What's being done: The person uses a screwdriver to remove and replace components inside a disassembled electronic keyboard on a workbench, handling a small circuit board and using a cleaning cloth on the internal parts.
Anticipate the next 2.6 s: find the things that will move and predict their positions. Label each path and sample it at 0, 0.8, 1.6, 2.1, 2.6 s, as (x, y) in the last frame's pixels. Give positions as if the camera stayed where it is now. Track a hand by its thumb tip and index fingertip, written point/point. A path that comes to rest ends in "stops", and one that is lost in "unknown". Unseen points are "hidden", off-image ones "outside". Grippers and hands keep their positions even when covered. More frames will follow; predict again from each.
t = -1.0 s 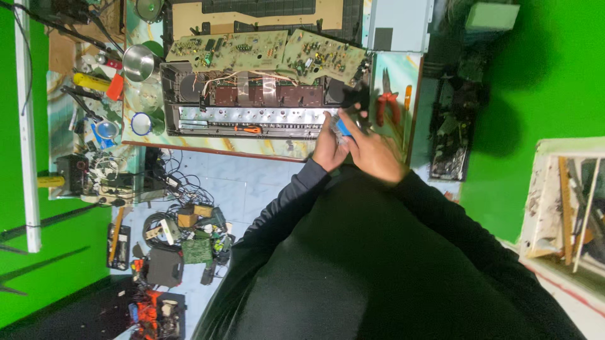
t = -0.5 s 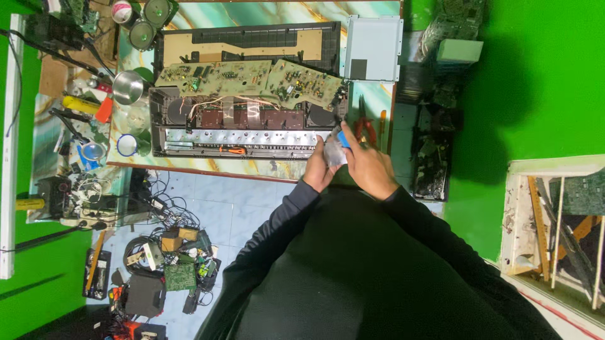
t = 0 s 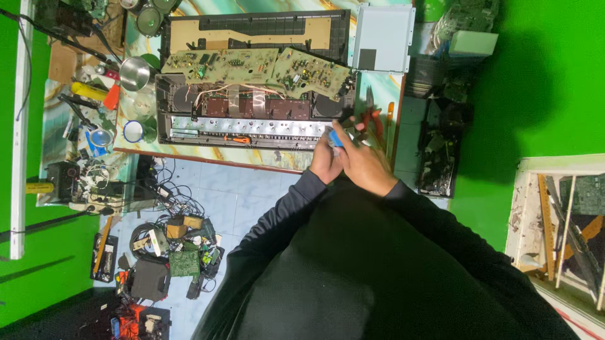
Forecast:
small blue brush: (335, 139) (340, 133) (345, 129) (338, 133) (353, 123)
small grey rectangular component: (334, 137) (337, 140) (334, 135) (335, 137) (346, 141)
left hand: (328, 128)/(351, 121) (324, 125)/(346, 119) (317, 124)/(339, 115) (330, 130)/(344, 122) (335, 132)/(352, 130)
right hand: (337, 148)/(334, 118) (346, 147)/(343, 115) (346, 143)/(346, 109) (342, 145)/(338, 116) (355, 137)/(357, 105)

